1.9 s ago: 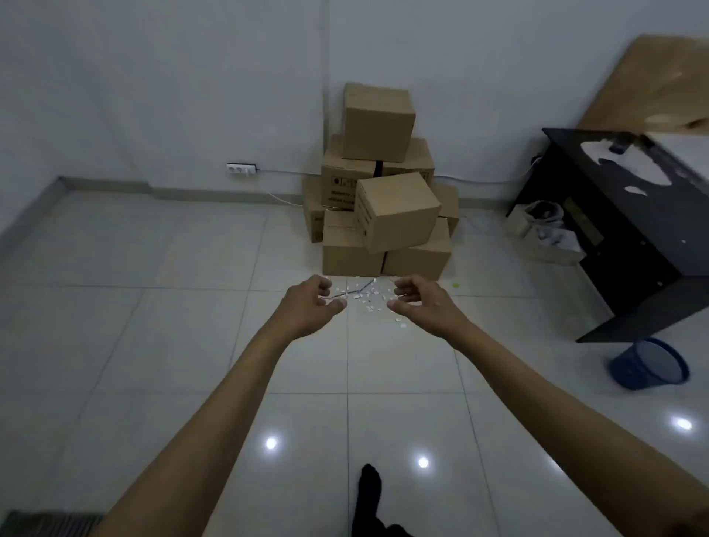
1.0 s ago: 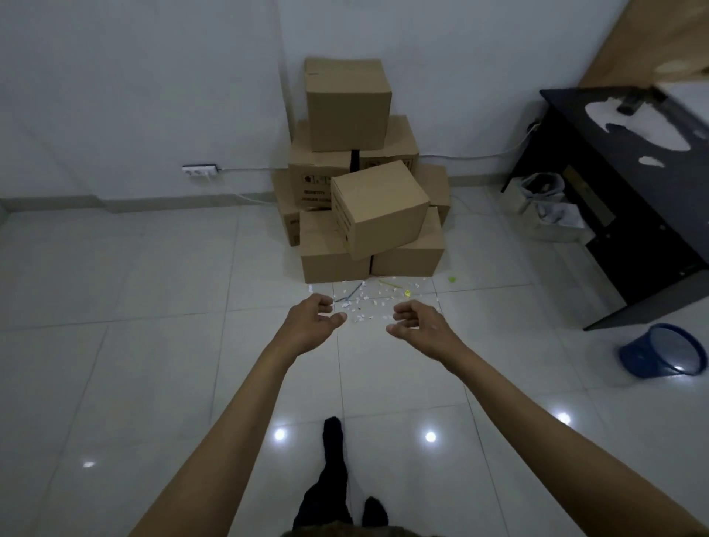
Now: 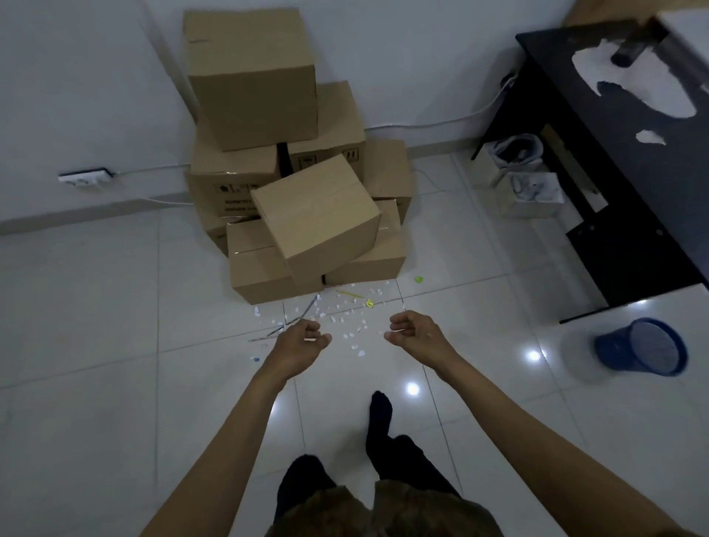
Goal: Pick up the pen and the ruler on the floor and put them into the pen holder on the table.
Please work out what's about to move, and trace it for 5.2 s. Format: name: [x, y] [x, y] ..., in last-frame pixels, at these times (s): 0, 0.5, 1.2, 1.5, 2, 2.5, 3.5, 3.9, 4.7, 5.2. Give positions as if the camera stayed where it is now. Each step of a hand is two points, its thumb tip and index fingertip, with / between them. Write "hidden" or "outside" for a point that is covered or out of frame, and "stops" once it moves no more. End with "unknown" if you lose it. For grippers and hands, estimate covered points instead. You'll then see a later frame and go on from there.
yellow pencil: [349, 295] [349, 295] [349, 295] [349, 295] [349, 295] [353, 294] [346, 295] [356, 293] [365, 295] [365, 294]
pink pencil: hidden hidden [334, 286] [334, 286] [334, 286] [334, 286] [334, 286] [341, 286] [350, 286] [343, 302]
left hand: [331, 333]/[322, 326] [347, 281]/[343, 280] [356, 299]/[354, 299] [358, 310]/[356, 309] [349, 301]/[351, 298] [346, 303]/[346, 301] [329, 302]/[332, 297] [332, 293]/[337, 284] [343, 294]/[344, 291] [366, 306]/[363, 308]
right hand: [385, 335]/[390, 323] [386, 278]/[388, 274] [373, 296]/[375, 293] [374, 310]/[373, 308] [370, 302]/[369, 299] [370, 303]/[367, 297] [360, 297]/[361, 296] [372, 295]/[372, 293] [380, 295]/[378, 291] [371, 297]/[372, 295]

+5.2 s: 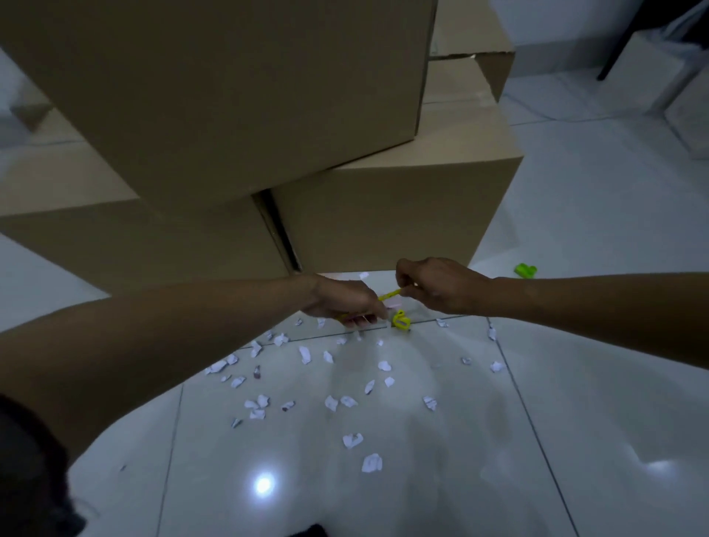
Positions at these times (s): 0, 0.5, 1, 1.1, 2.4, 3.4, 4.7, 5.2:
yellow pencil: [388, 296] [280, 362] [203, 401] [181, 406] [203, 366] [224, 353] [118, 376] hidden
pink pencil: [329, 307] [298, 349] [184, 407] [164, 413] [186, 377] [205, 360] [109, 388] [120, 372]
blue patterned pencil: [251, 317] [251, 317] [251, 317] [251, 317] [256, 343] [212, 371] [129, 370] [138, 361]
dark green patterned pencil: [178, 358] [178, 358] [178, 358] [178, 358] [178, 358] [178, 358] [158, 371] [112, 385]
left hand: [389, 316]/[379, 320] [301, 361]/[287, 380] [179, 434]/[146, 446] [154, 437]/[119, 451] [160, 390]/[160, 393] [201, 379]/[180, 372] [83, 395]/[76, 402] [117, 397]/[98, 385]
right hand: [402, 290]/[407, 283] [319, 348]/[314, 354] [273, 343]/[271, 341] [298, 337]/[293, 335] [275, 322]/[264, 313] [214, 368]/[210, 363] [205, 346]/[208, 344] [147, 369]/[145, 370]

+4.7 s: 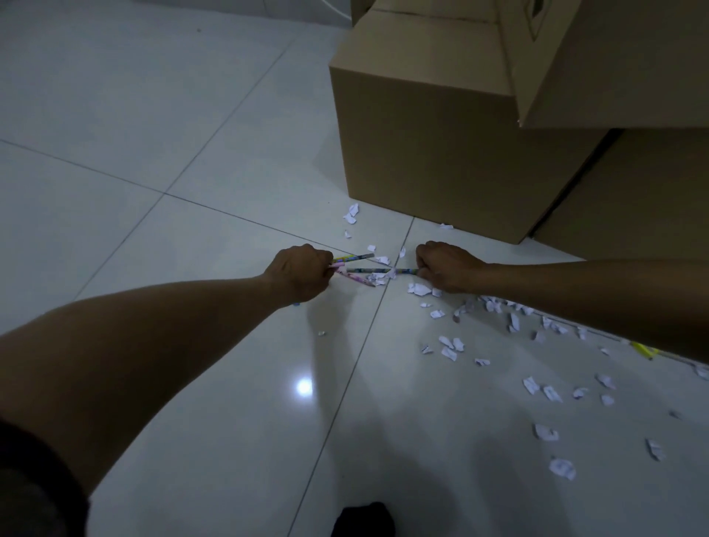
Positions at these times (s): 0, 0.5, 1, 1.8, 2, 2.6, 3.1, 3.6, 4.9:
pink pencil: [337, 265] [357, 258] hidden hidden hidden hidden hidden hidden hidden
blue patterned pencil: [354, 258] [373, 256] [316, 243] [308, 233] [320, 241] [377, 262] [472, 257] [578, 284] [644, 305]
dark green patterned pencil: [382, 271] [368, 269] hidden hidden hidden hidden hidden hidden hidden
pink and red patterned pencil: [354, 278] [354, 278] [354, 278] [326, 290] [337, 285] [395, 266] hidden hidden hidden
left hand: [333, 262]/[321, 265] [364, 278]/[349, 260] [306, 250]/[290, 246] [298, 240]/[287, 246] [314, 249]/[297, 254] [384, 263]/[351, 257] [463, 259]/[420, 257] [554, 285]/[509, 275] [609, 301]/[571, 290]
right hand: [427, 269]/[428, 268] [394, 266]/[394, 267] [389, 274]/[386, 271] [371, 287]/[372, 285] [382, 283]/[379, 280] [411, 256]/[408, 262] [550, 251]/[553, 275] outside [674, 359]/[664, 332]

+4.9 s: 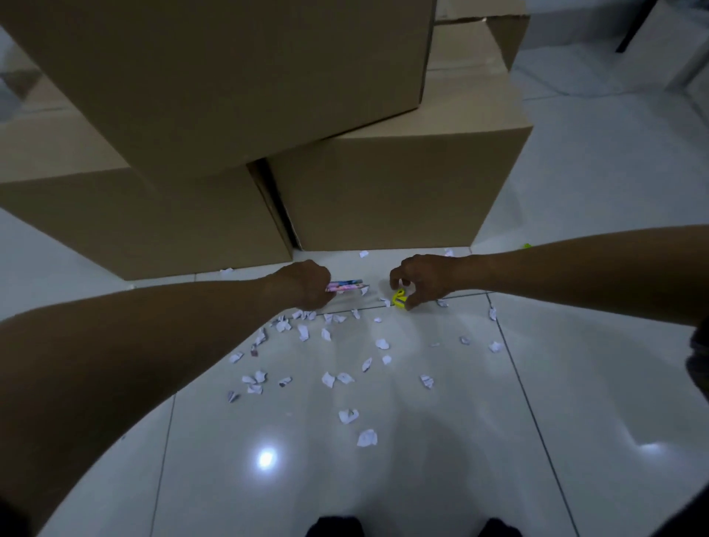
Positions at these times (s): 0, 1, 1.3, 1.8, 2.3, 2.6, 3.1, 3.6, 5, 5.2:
blue patterned pencil: [342, 283] [374, 277] [414, 271] [405, 284] [415, 282] [399, 284] [376, 278] [382, 273] [404, 377] [425, 303]
small yellow plastic sharpener: [400, 299] hidden hidden hidden hidden hidden hidden [486, 277] hidden hidden
small green plastic sharpener: [527, 246] [527, 246] [527, 248] [527, 251] [470, 283] [467, 284] hidden hidden [544, 444] [677, 434]
left hand: [336, 287]/[314, 288] [366, 280]/[347, 279] [406, 274]/[387, 273] [397, 287]/[378, 286] [406, 285]/[387, 284] [391, 288]/[373, 286] [367, 281]/[349, 279] [393, 284]/[342, 282] [412, 395]/[394, 437] [443, 326]/[410, 387]
right hand: [404, 306]/[397, 287] [439, 291]/[452, 292] [500, 263]/[511, 261] [539, 268]/[530, 247] [475, 279]/[479, 264] [463, 287]/[462, 258] [453, 274]/[469, 275] [466, 252]/[483, 270] [511, 420]/[526, 463] [610, 402]/[662, 462]

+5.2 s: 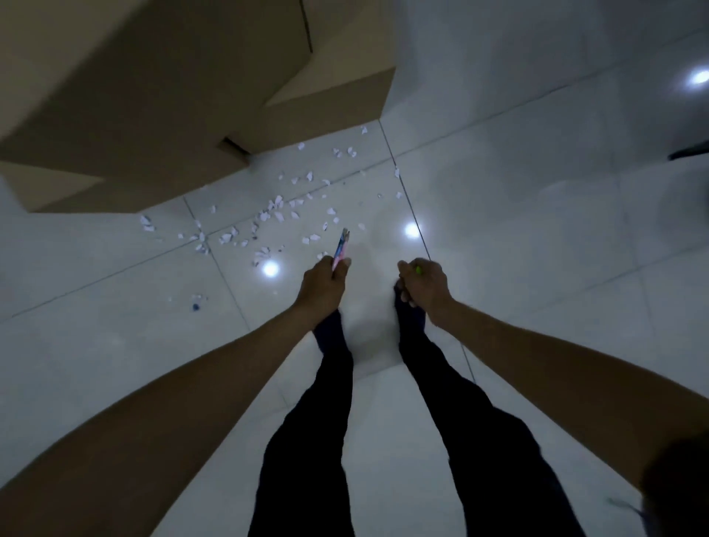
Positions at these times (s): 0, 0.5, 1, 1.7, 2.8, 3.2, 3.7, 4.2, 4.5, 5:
blue patterned pencil: [339, 249] [308, 313] hidden hidden hidden hidden hidden hidden hidden hidden
small green plastic sharpener: [418, 269] [474, 370] hidden hidden hidden hidden hidden hidden hidden hidden
left hand: [346, 258]/[339, 279] [321, 375]/[302, 433] unknown
right hand: [401, 265]/[405, 281] [468, 337]/[466, 385] unknown

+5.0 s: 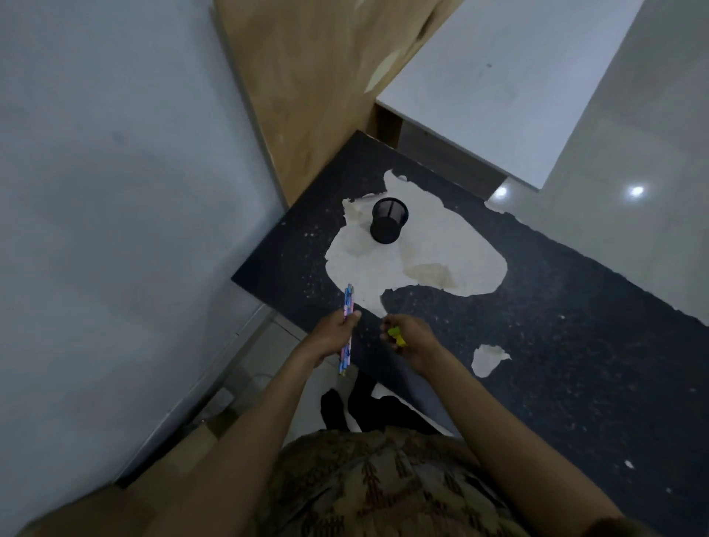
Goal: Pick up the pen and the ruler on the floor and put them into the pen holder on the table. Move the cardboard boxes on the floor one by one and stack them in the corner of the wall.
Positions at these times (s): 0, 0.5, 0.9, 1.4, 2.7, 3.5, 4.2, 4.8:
blue patterned pencil: [348, 309] [347, 248] [355, 209] [344, 187] [387, 190] stops
small yellow plastic sharpener: [400, 340] [405, 258] [401, 218] [381, 222] stops
small green plastic sharpener: [394, 331] [402, 263] [407, 217] [386, 230] [393, 229] stops
left hand: [359, 310]/[357, 326] [367, 249]/[358, 264] [372, 211]/[363, 225] [359, 185]/[355, 197] [381, 189]/[374, 176] [376, 247]/[376, 247] [338, 312]/[340, 312] [279, 398]/[282, 395]
right hand: [386, 321]/[383, 325] [401, 237]/[402, 235] [393, 215]/[401, 208] [389, 202]/[402, 205] [420, 222]/[416, 227] [411, 241]/[406, 248] [372, 290]/[369, 294] [307, 361]/[305, 366]

